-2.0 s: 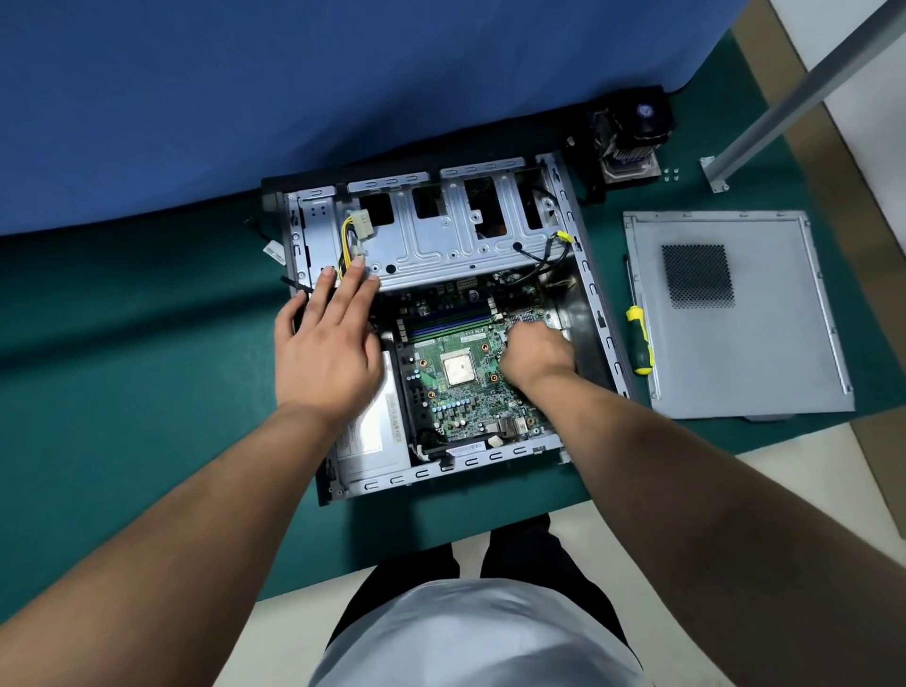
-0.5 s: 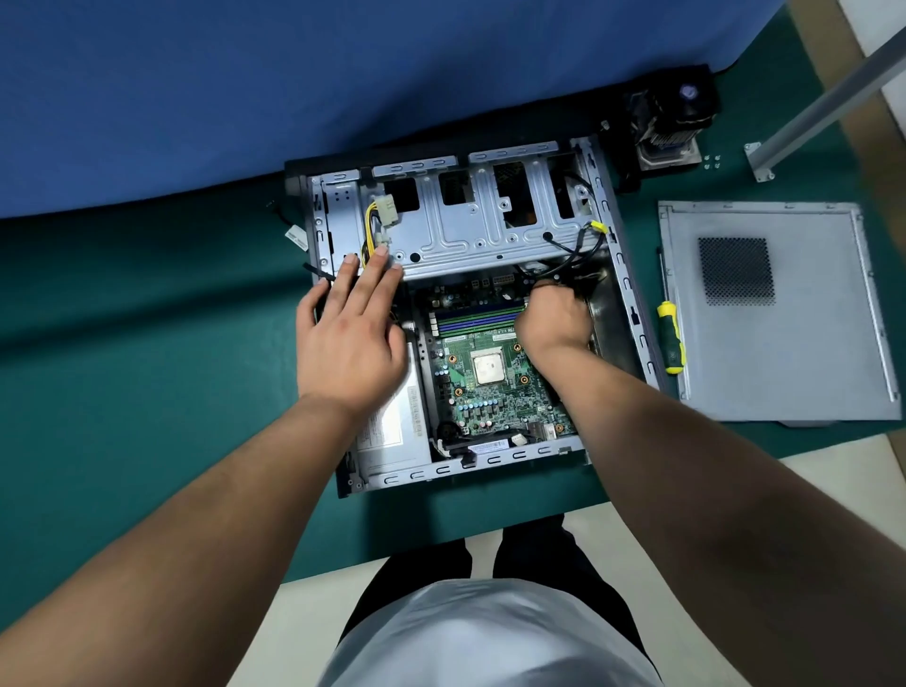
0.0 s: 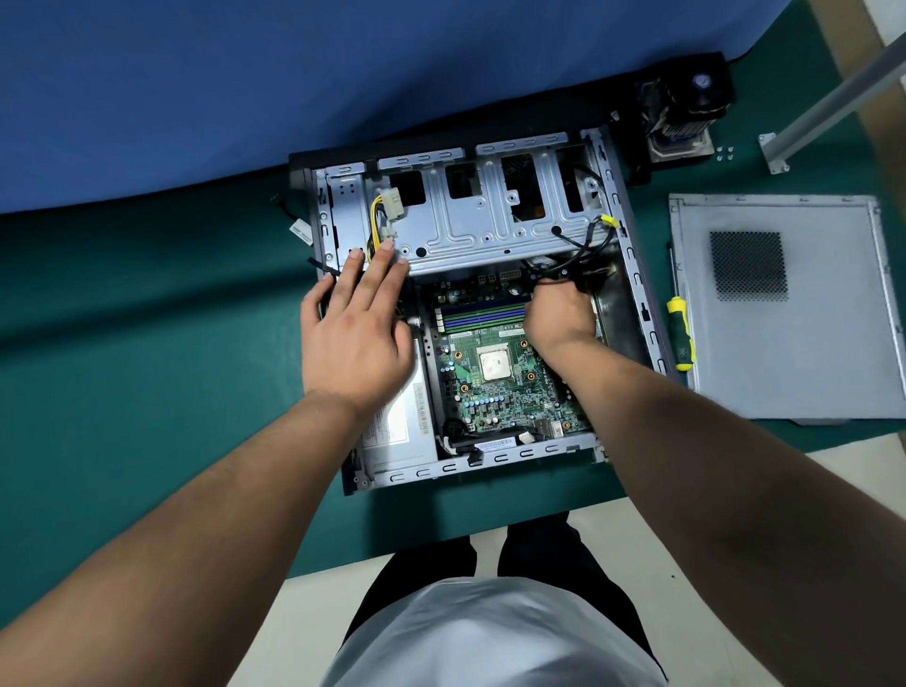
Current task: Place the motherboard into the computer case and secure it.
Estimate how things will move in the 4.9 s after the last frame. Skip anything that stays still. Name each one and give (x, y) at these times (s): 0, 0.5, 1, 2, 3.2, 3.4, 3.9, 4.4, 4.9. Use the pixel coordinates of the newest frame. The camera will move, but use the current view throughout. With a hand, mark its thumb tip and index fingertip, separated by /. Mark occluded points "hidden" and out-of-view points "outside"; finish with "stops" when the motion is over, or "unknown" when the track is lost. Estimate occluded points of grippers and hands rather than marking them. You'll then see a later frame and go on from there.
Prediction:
green motherboard: (515, 360) (516, 359) (521, 356) (528, 371) (528, 377) stops
left hand: (392, 318)/(395, 259) (393, 317)/(396, 258) (394, 318)/(396, 260) (432, 364)/(416, 340) (514, 394)/(504, 338) (507, 396)/(505, 339) (513, 369)/(517, 357) (568, 182)/(552, 133) (568, 194)/(545, 138)
right hand: (548, 308)/(544, 312) (541, 325)/(550, 311) (499, 376)/(486, 345) (657, 363)/(653, 269) (619, 324)/(638, 258) (624, 330)/(638, 258) (626, 335)/(642, 259) (677, 257)/(674, 232) (627, 214)/(636, 204)

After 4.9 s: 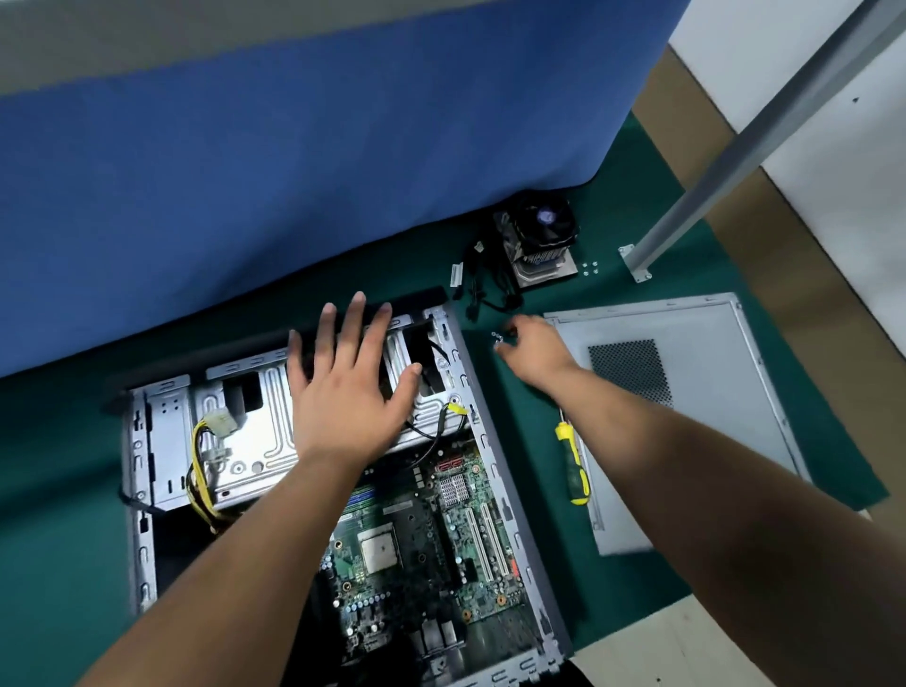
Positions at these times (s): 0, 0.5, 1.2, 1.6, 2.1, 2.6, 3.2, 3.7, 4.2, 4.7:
green and yellow screwdriver: (568, 442) (568, 442) hidden hidden hidden (569, 443) (574, 413) (489, 465) (459, 462) (450, 469)
small silver screw: (498, 337) hidden hidden (465, 477) (475, 489) hidden hidden (357, 473) (324, 497) (315, 499)
left hand: (408, 362)/(379, 308) (407, 362)/(376, 308) (437, 414)/(438, 392) (454, 498)/(462, 484) (469, 497)/(471, 493) (454, 488)/(459, 485) (441, 478)/(446, 473) (349, 474)/(357, 455) (321, 503)/(337, 471) (316, 504)/(331, 472)
right hand: (499, 345)/(510, 329) (504, 337)/(500, 326) (499, 426)/(491, 422) (466, 487)/(479, 469) (488, 493)/(473, 464) (574, 483)/(585, 466) (582, 466)/(589, 444) (553, 479)/(529, 458) (527, 471)/(518, 454) (521, 481)/(510, 458)

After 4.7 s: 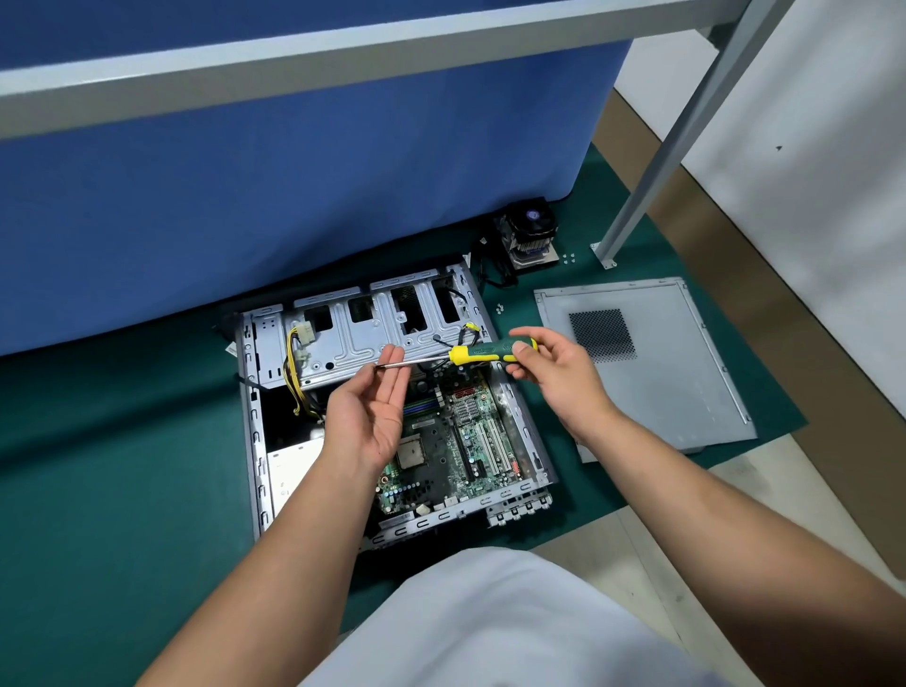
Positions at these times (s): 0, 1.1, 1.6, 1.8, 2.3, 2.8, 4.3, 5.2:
green and yellow screwdriver: (469, 354) (419, 342) (359, 379) (349, 393) (337, 403) (335, 408) (337, 407) (330, 398)
small silver screw: (379, 365) (340, 382) (330, 426) (330, 437) hidden hidden hidden hidden
left hand: (378, 374)/(386, 360) (333, 401)/(334, 389) (301, 425)/(308, 388) (299, 423)/(302, 383) (294, 427)/(301, 384) stops
right hand: (517, 349)/(509, 335) (464, 324)/(454, 306) (372, 357)/(365, 339) (355, 376)/(348, 356) (341, 388)/(331, 365) (335, 398)/(324, 377) (339, 397)/(334, 388) (309, 405)/(343, 386)

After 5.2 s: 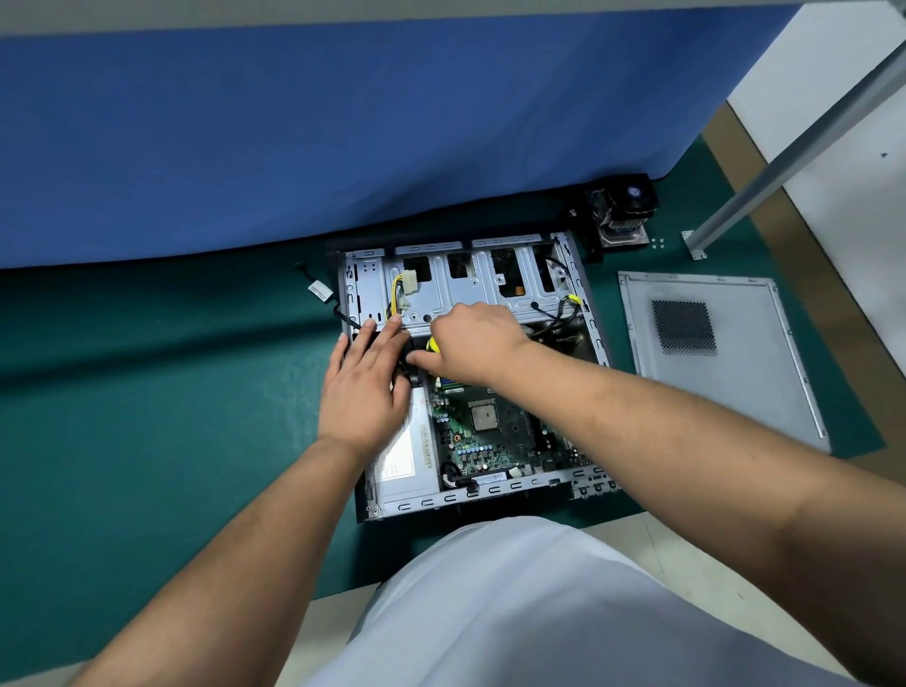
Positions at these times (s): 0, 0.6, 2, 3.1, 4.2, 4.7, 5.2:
green and yellow screwdriver: (433, 350) (439, 363) (435, 352) (433, 359) (520, 330) (654, 314) (619, 278)
left hand: (395, 374)/(405, 338) (418, 436)/(418, 394) (418, 437)/(415, 397) (418, 438)/(415, 398) (483, 353)/(495, 360) (624, 271)/(618, 271) (523, 267)/(516, 232)
right hand: (415, 354)/(445, 340) (444, 365)/(430, 351) (423, 360)/(426, 337) (420, 368)/(424, 337) (552, 332)/(556, 317) (633, 333)/(632, 340) (603, 289)/(605, 291)

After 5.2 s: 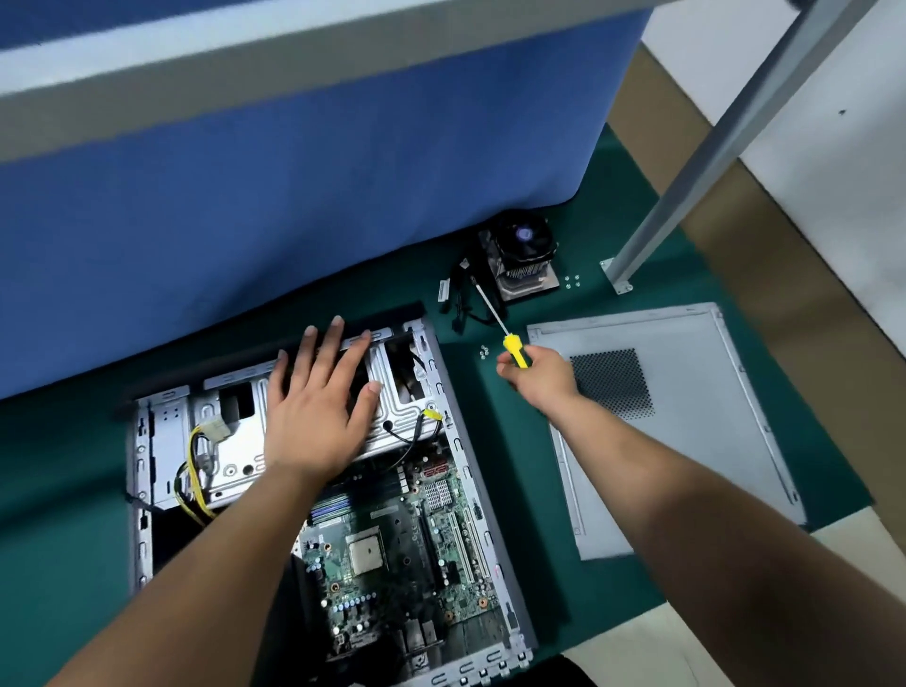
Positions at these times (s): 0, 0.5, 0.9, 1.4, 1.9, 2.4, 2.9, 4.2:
green and yellow screwdriver: (515, 348) (493, 347) (491, 346) (491, 345) (471, 415) (397, 503) (371, 537) (396, 509)
small silver screw: hidden hidden hidden hidden hidden (359, 550) (275, 468) (268, 522)
left hand: (369, 378)/(358, 332) (367, 380)/(356, 334) (366, 381)/(356, 334) (368, 380)/(358, 334) (393, 439)/(399, 427) (349, 572)/(368, 548) (270, 496)/(274, 488) (274, 525)/(281, 493)
right hand: (499, 364)/(501, 367) (485, 357)/(489, 358) (486, 354)/(494, 344) (488, 352)/(489, 355) (441, 451)/(441, 443) (354, 570)/(370, 543) (348, 576)/(357, 565) (438, 507)/(448, 476)

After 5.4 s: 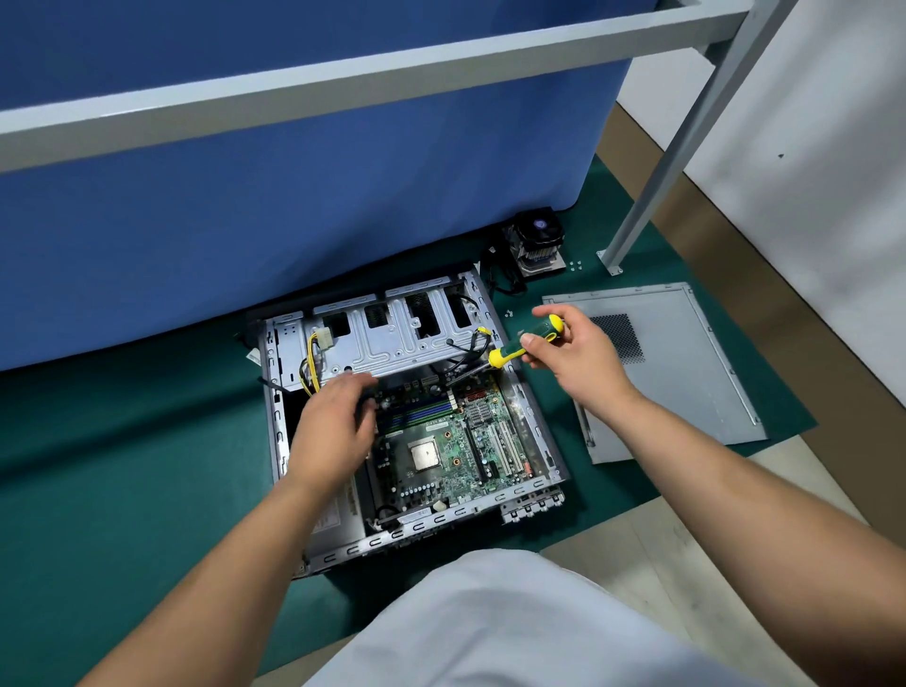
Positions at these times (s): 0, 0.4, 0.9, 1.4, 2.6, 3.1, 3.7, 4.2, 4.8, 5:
green and yellow screwdriver: (504, 356) (493, 367) (482, 375) (474, 379) (463, 378) (464, 381) (469, 373) (464, 382) stops
left hand: (369, 402)/(373, 378) (368, 414)/(366, 372) (367, 415)/(365, 371) (368, 416)/(365, 372) (370, 417)/(367, 373) (414, 439)/(433, 419) (437, 470)/(458, 431) (433, 477)/(455, 433) stops
right hand: (522, 339)/(530, 317) (496, 356)/(500, 334) (481, 369)/(481, 343) (471, 377)/(471, 352) (451, 355)/(473, 351) (446, 366)/(470, 355) (450, 376)/(468, 356) (444, 361)/(469, 353) (453, 363)/(470, 357) (452, 363)/(469, 356)

